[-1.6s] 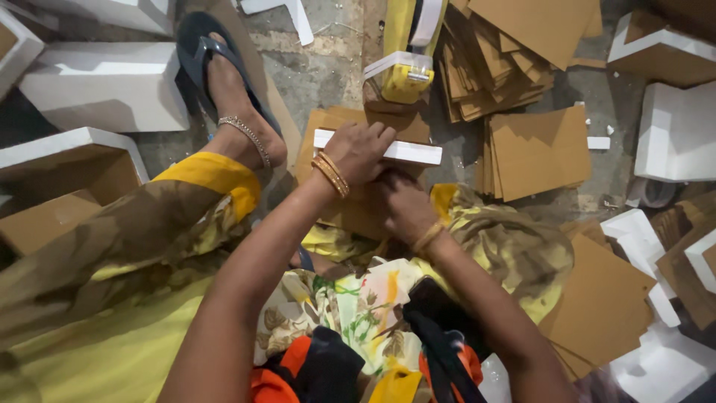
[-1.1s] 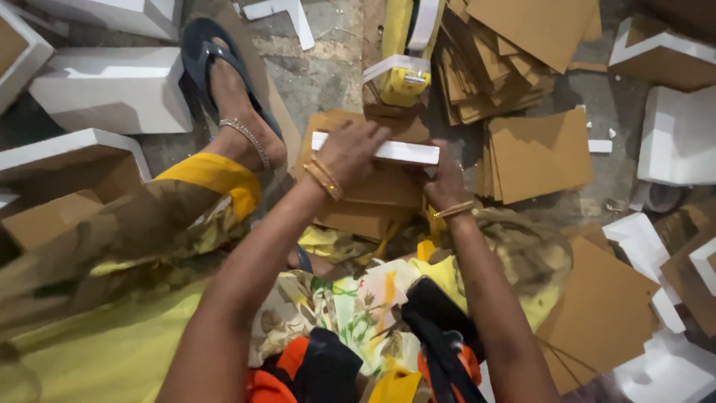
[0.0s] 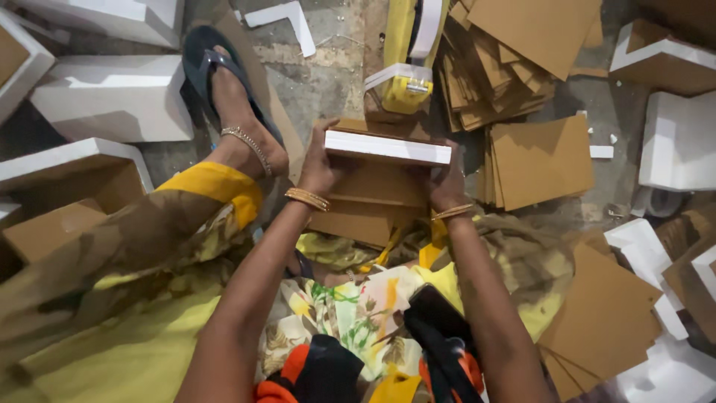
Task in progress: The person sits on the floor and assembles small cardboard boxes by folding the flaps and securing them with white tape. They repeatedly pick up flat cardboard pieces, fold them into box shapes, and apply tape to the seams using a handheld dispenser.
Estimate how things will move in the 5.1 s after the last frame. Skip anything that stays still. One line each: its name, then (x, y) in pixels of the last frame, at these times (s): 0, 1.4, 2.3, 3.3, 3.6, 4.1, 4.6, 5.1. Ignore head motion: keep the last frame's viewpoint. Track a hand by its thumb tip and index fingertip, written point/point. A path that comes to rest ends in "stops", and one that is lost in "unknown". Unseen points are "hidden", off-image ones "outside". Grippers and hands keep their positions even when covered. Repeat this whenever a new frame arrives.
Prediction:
cardboard-lined foam corner piece: (386, 163) (374, 160) (374, 155) (370, 166) (375, 173) (374, 173) (393, 176) (404, 177)
left hand: (362, 162)/(340, 120) (368, 143)/(373, 126) (364, 140)/(369, 122) (367, 152)/(374, 134) (370, 157)/(380, 139) (371, 157)/(378, 142) (356, 150)/(368, 137) (352, 157)/(364, 138)
right hand: (411, 166)/(438, 142) (434, 72)/(427, 74) (419, 154)/(431, 147) (412, 139)/(424, 97) (424, 152)/(417, 124) (434, 165)/(434, 141) (440, 171)/(443, 157) (447, 88)/(441, 87)

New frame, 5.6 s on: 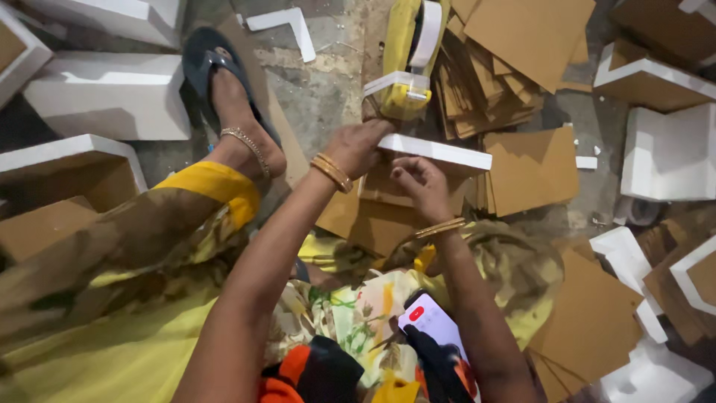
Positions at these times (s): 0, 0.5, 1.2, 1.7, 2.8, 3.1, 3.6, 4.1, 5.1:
cardboard-lined foam corner piece: (427, 169) (432, 161) (431, 171) (425, 201) (428, 202) (424, 205) (426, 203) (446, 160) (358, 166)
left hand: (380, 150)/(391, 128) (399, 151)/(392, 121) (378, 159)/(391, 129) (372, 178)/(389, 157) (373, 178)/(382, 159) (400, 193)/(403, 146) (377, 188)/(394, 152) (410, 169)/(402, 135) (378, 153)/(381, 132)
right hand: (396, 169)/(395, 163) (398, 166)/(395, 159) (415, 127)/(440, 91) (403, 158)/(429, 114) (413, 198)/(424, 167) (427, 202)/(423, 180) (424, 207)/(427, 177) (449, 182)/(453, 166) (423, 140)/(421, 142)

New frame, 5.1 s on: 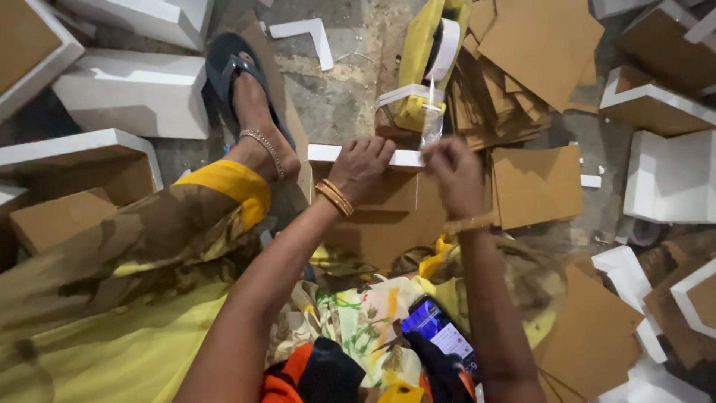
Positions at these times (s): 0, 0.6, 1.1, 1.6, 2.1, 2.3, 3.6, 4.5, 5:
cardboard-lined foam corner piece: (366, 176) (373, 171) (374, 172) (373, 176) (378, 188) (377, 185) (427, 189) (442, 181) (438, 181)
left hand: (386, 164)/(390, 144) (387, 158)/(395, 144) (386, 165)/(397, 144) (385, 166)/(400, 146) (392, 177)/(407, 166) (394, 174)/(404, 162) (387, 164)/(398, 148) (395, 163)/(400, 139) (387, 160)/(401, 133)
right hand: (430, 154)/(429, 156) (422, 176)/(428, 174) (427, 175)/(447, 134) (420, 142)/(433, 108) (425, 167)/(426, 155) (418, 179)/(423, 158) (426, 155)/(425, 151) (407, 184)/(410, 179) (416, 130)/(439, 92)

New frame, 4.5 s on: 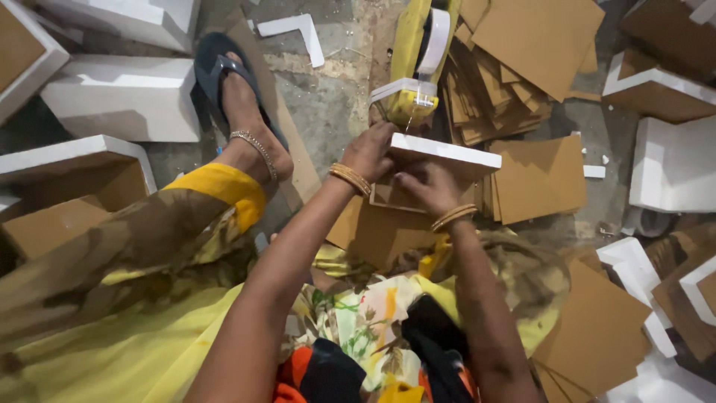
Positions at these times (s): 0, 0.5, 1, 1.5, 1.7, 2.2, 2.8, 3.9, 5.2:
cardboard-lined foam corner piece: (436, 172) (432, 173) (422, 209) (417, 208) (415, 207) (423, 212) (482, 156) hidden hidden
large brown cardboard sheet: hidden hidden hidden hidden hidden hidden (379, 216) (379, 216) (412, 177)
left hand: (388, 155)/(392, 130) (380, 152)/(393, 124) (383, 183)/(385, 170) (369, 181)/(379, 171) (367, 181)/(377, 171) (399, 198)/(405, 157) (370, 166)/(365, 143) (381, 217)/(375, 163) (371, 143)/(369, 136)
right hand: (400, 177)/(404, 171) (408, 121)/(431, 80) (403, 167)/(419, 127) (408, 172)/(409, 164) (423, 160)/(434, 147) (426, 214)/(427, 184) (498, 177)/(518, 158) (209, 0)/outside (421, 276)/(417, 238)

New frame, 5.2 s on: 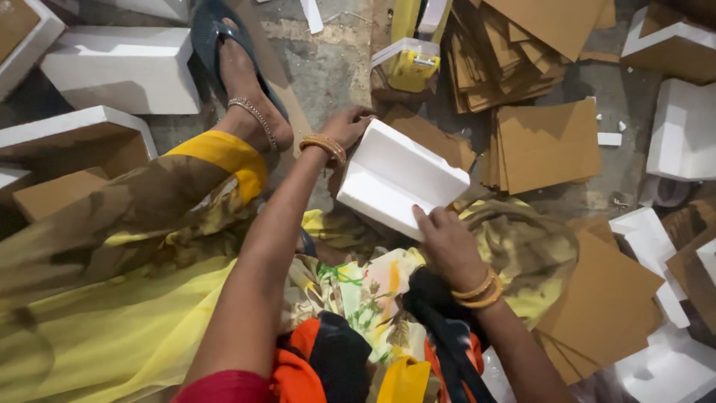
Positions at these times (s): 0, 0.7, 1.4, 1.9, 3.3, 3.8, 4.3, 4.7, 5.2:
white foam corner piece: (401, 179) (400, 186) (385, 196) (375, 189) (391, 161) stops
small brown cardboard sheet: (548, 146) (548, 146) (548, 146) (548, 146) (548, 146) (548, 146) (541, 146) (538, 145) (518, 177)
large brown cardboard sheet: (414, 151) (420, 157) (411, 155) (403, 150) (385, 167) stops
left hand: (373, 118)/(371, 112) (410, 131)/(410, 120) (388, 138)/(390, 123) (400, 118)/(398, 106) (390, 158)/(396, 128) (391, 155)/(398, 127) (395, 156)/(399, 129) stops
right hand: (423, 247)/(418, 209) (397, 243)/(403, 194) (390, 248)/(393, 204) (386, 245)/(390, 195) (423, 171)/(456, 127) (424, 162)/(444, 138) (537, 158)/(551, 108) (535, 155)/(551, 117) (557, 196)/(559, 170)

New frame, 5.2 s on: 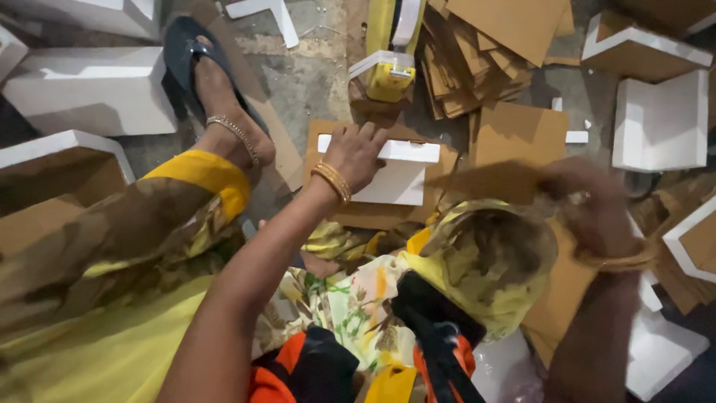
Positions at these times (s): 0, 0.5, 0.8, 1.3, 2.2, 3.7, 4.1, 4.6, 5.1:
white foam corner piece: (380, 167) (383, 154) (382, 148) (384, 157) (362, 133) (366, 126) (364, 124) (366, 149) (367, 149)
small brown cardboard sheet: (503, 182) (371, 186) (373, 178) (376, 181) (361, 154) (366, 154) (364, 152) (357, 177) (356, 180)
large brown cardboard sheet: (373, 175) (373, 175) (373, 175) (373, 175) (362, 149) (366, 139) (364, 137) (366, 133) (367, 140)
left hand: (383, 163)/(383, 134) (391, 154)/(382, 140) (370, 152)/(378, 130) (370, 155)/(386, 137) (358, 130)/(363, 113) (356, 122)/(365, 105) (354, 121)/(368, 102) (363, 143)/(373, 130) (367, 149)/(379, 131)
right hand: (542, 200)/(542, 175) (390, 169)/(393, 160) (384, 157)/(397, 142) (374, 205)/(375, 176) (364, 177)/(368, 168) (420, 134)/(431, 108) (401, 98)/(414, 56) (405, 133)/(405, 103) (396, 167)/(404, 131)

